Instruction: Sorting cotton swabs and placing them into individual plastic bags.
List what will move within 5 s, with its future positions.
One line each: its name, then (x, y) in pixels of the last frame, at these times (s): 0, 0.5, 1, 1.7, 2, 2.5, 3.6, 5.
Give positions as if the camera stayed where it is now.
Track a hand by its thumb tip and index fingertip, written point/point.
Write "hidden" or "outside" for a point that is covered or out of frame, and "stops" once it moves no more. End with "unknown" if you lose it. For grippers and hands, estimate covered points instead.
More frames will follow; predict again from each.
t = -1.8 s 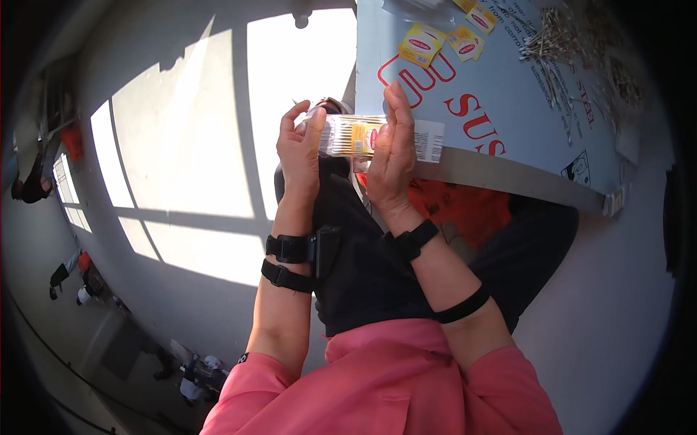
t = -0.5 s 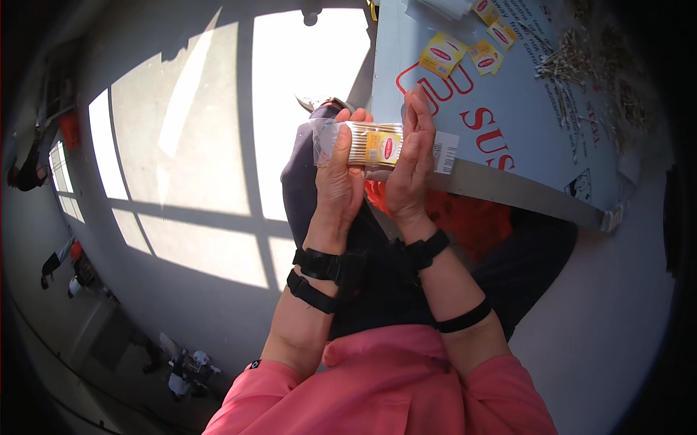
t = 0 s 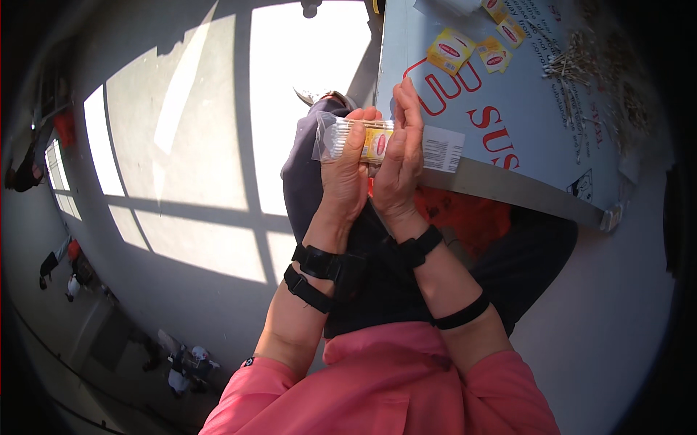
clear bag of cotton swabs with yellow label: (362, 142) (361, 140) (359, 136) (358, 134) (358, 132) (361, 127) (356, 132) (366, 135)
left hand: (355, 123)/(359, 110) (358, 122)/(361, 108) (349, 118)/(357, 106) (361, 115)/(373, 105) (363, 114)/(370, 105) (373, 115)/(371, 100) (360, 128)/(365, 114) (338, 121)/(337, 102)
right hand: (400, 132)/(401, 91) (405, 136)/(410, 93) (420, 140)/(425, 102) (399, 141)/(402, 100) (392, 118)/(382, 83) (321, 113)/(317, 98) (355, 118)/(350, 89) (412, 134)/(422, 93)

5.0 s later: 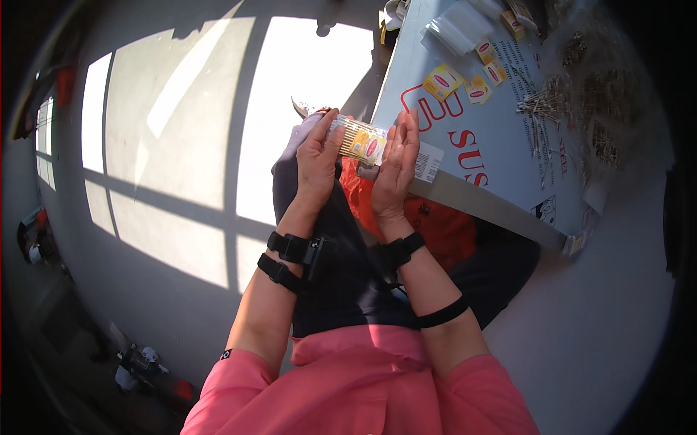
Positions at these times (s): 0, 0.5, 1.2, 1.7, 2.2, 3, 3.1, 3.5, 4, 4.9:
clear bag of cotton swabs with yellow label: (360, 141) (355, 140) (354, 139) (352, 139) (351, 139) (356, 141) (355, 140) (351, 139) (349, 138) (322, 129)
left hand: (339, 125)/(338, 111) (345, 129)/(339, 116) (350, 130)/(356, 121) (345, 130)/(352, 123) (347, 123)/(355, 116) (349, 120)/(356, 116) (349, 120)/(356, 114) (347, 121)/(355, 114) (345, 121)/(353, 114) (311, 113)/(330, 107)
right hand: (401, 143)/(413, 113) (387, 139)/(397, 108) (385, 138)/(392, 107) (382, 139)/(391, 108) (379, 138)/(387, 108) (404, 158)/(414, 133) (401, 158)/(413, 130) (391, 137)/(398, 110) (377, 139)/(389, 110) (344, 128)/(354, 95)

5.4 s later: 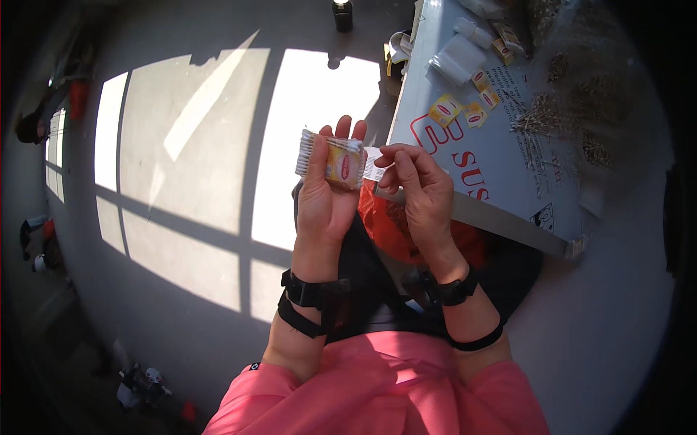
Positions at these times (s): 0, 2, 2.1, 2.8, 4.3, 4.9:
clear bag of cotton swabs with yellow label: (332, 160) (475, 363) (475, 362) (479, 411) (501, 385) (494, 368)
left hand: (314, 140)/(327, 127) (480, 361)/(505, 315) (481, 361)/(505, 317) (477, 414)/(510, 401) (501, 384)/(532, 363) (499, 368)/(524, 346)
right hand: (403, 153)/(387, 146) (495, 373)/(514, 352) (496, 369)/(514, 350) (491, 405)/(497, 395) (517, 379)/(519, 369) (509, 362)/(512, 354)

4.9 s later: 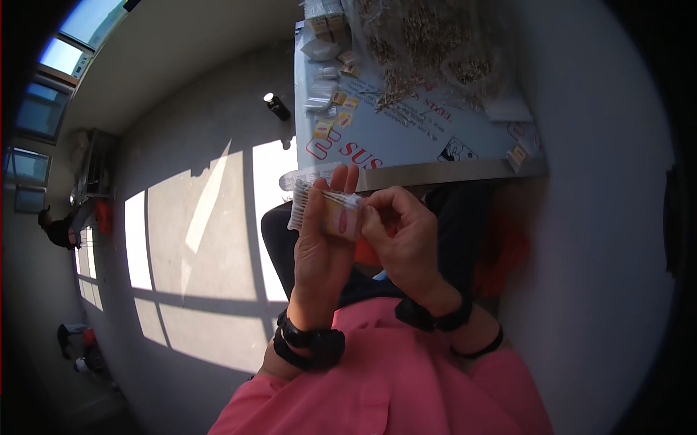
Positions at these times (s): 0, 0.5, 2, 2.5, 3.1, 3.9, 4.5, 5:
clear bag of cotton swabs with yellow label: (328, 211) (331, 210) (331, 204) (334, 205) (330, 203) (322, 197) (312, 190) (326, 195)
left hand: (304, 194)/(324, 176) (311, 191)/(328, 174) (311, 187)/(323, 168) (310, 189)/(325, 167) (308, 187)/(323, 167) (299, 180)/(315, 155) (291, 177)/(300, 153) (307, 183)/(314, 161)
right hand: (362, 213)/(366, 209) (380, 205)/(374, 193) (356, 200)/(362, 199) (356, 195)/(363, 194) (354, 195)/(360, 191) (338, 171)/(343, 169) (339, 200)/(347, 183) (358, 194)/(364, 193)

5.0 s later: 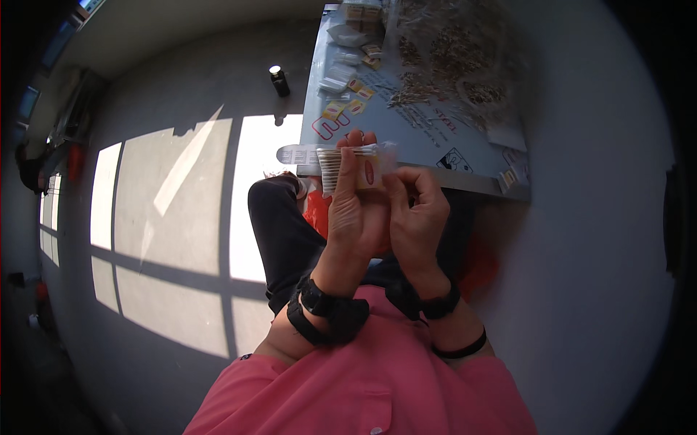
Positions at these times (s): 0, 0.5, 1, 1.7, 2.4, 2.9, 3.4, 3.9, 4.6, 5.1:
clear bag of cotton swabs with yellow label: (355, 170) (373, 162) (376, 156) (392, 163) (379, 161) (374, 162) stops
left hand: (340, 153)/(348, 134) (340, 174)/(360, 159) (379, 168)/(384, 146) (380, 165)/(386, 152) (370, 161)/(375, 154) (368, 160)/(371, 153) (369, 159)/(372, 152) (365, 151)/(366, 147) stops
right hand: (388, 176)/(392, 176) (398, 157)/(407, 157) (389, 155)/(398, 146) (402, 166)/(404, 153) (385, 160)/(387, 151) (382, 158)/(383, 152) (385, 154)/(386, 149) (388, 152)/(392, 140) (389, 148)/(394, 143) (380, 154)/(385, 149)

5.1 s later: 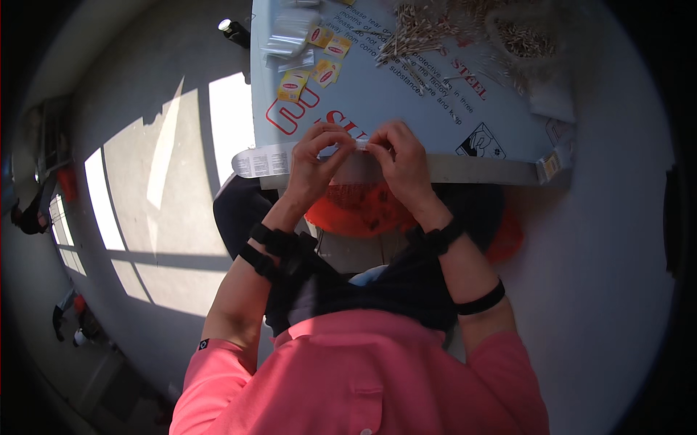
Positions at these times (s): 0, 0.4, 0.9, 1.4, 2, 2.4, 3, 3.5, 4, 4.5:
clear bag of cotton swabs with yellow label: (358, 159) (358, 157) (364, 151) (362, 155) (363, 152) (360, 151) (365, 222) (372, 196) (372, 170) (371, 163)
left hand: (349, 149)/(350, 141) (350, 150)/(351, 142) (359, 150)/(355, 140) (355, 152)/(354, 140) (360, 148)/(360, 139) (356, 141)/(352, 135) (380, 257)/(376, 198) (363, 197)/(363, 172) (360, 160)/(360, 151) (355, 157)/(359, 150)
right hand: (370, 147)/(376, 140) (371, 149)/(375, 141) (372, 144)/(376, 135) (373, 148)/(376, 139) (372, 143)/(378, 139) (365, 140)/(372, 135) (397, 203)/(404, 199) (381, 179)/(390, 179) (381, 154)/(390, 152) (382, 145)/(387, 144)

